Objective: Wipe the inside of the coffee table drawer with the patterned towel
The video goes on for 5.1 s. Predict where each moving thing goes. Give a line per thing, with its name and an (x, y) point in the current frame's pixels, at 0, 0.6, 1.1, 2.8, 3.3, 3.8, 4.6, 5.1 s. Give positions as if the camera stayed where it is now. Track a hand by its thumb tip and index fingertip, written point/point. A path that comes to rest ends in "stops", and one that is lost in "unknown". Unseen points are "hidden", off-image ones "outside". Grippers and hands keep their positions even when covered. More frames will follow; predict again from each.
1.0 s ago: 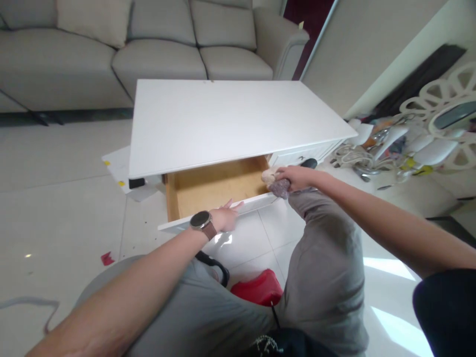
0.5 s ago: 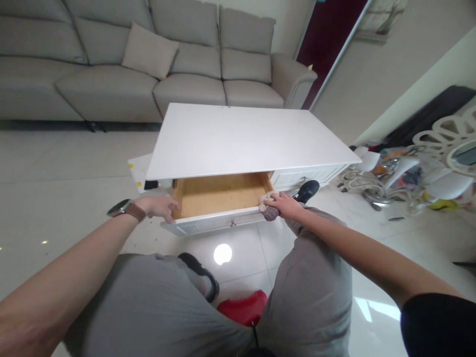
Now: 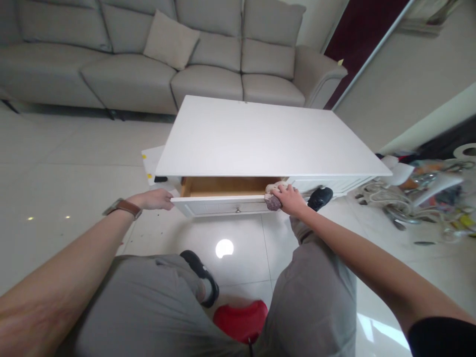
patterned towel: (274, 197) (235, 198) (197, 200) hidden hidden hidden (217, 199) (278, 194)
right hand: (281, 203)/(271, 193) (240, 203)/(230, 195) (201, 205)/(191, 197) unknown

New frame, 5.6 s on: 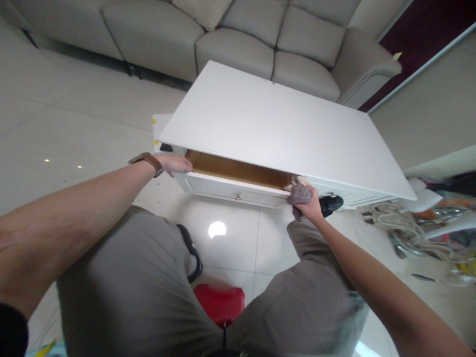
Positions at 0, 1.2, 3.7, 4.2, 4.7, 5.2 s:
patterned towel: (299, 194) (263, 184) (172, 169) (278, 188) (300, 194) (279, 177)
right hand: (295, 202)/(303, 187) (268, 197)/(264, 184) (177, 178)/(168, 172) (283, 200)/(274, 187) (297, 198)/(305, 186) (279, 193)/(283, 169)

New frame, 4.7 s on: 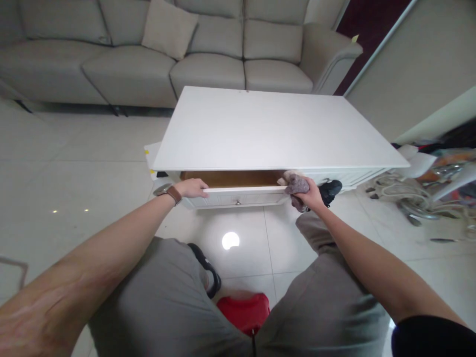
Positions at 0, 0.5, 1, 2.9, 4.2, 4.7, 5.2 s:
patterned towel: (295, 186) (270, 176) (244, 193) (256, 192) (268, 194) (269, 208) (266, 210)
white-fronted wooden drawer: (238, 187) (235, 195) (234, 200) hidden (233, 209) stops
left hand: (208, 197)/(206, 198) (203, 211)/(202, 216) (203, 222)/(200, 226) (263, 203)/(264, 183) (276, 209)/(274, 183) (277, 224)/(276, 195) (270, 225)/(275, 199)
right hand: (294, 192)/(299, 178) (274, 191)/(272, 168) (251, 202)/(242, 179) unknown

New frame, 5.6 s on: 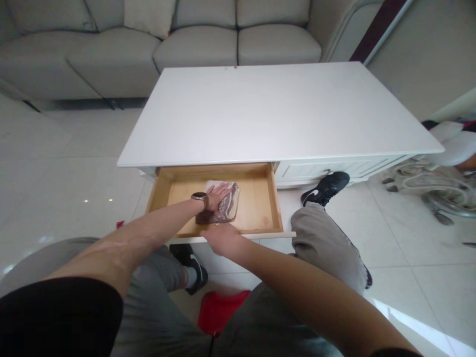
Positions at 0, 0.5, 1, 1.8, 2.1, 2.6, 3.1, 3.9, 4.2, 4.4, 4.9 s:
patterned towel: (222, 201) (184, 206) (185, 208) (251, 207) (245, 194) (183, 187) (184, 175) (253, 178) (251, 174) (249, 172) (186, 177)
left hand: (219, 219)/(231, 190) (173, 227)/(193, 197) (176, 230)/(198, 199) (247, 225)/(263, 196) (250, 207)/(253, 182) (186, 187)/(181, 182) (195, 163)/(188, 168) (262, 194)/(266, 171) (258, 173)/(263, 162) (248, 170)/(254, 162) (189, 174)/(187, 167)

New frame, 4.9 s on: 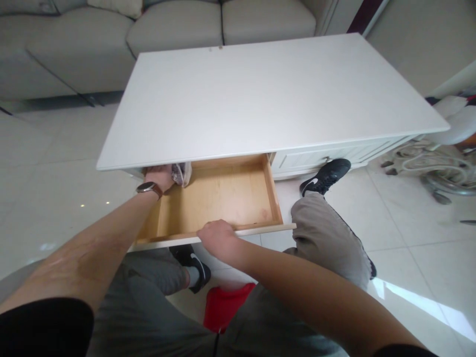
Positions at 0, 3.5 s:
patterned towel: (177, 175) (272, 171)
left hand: (179, 172)/(177, 165) (273, 181)/(280, 174)

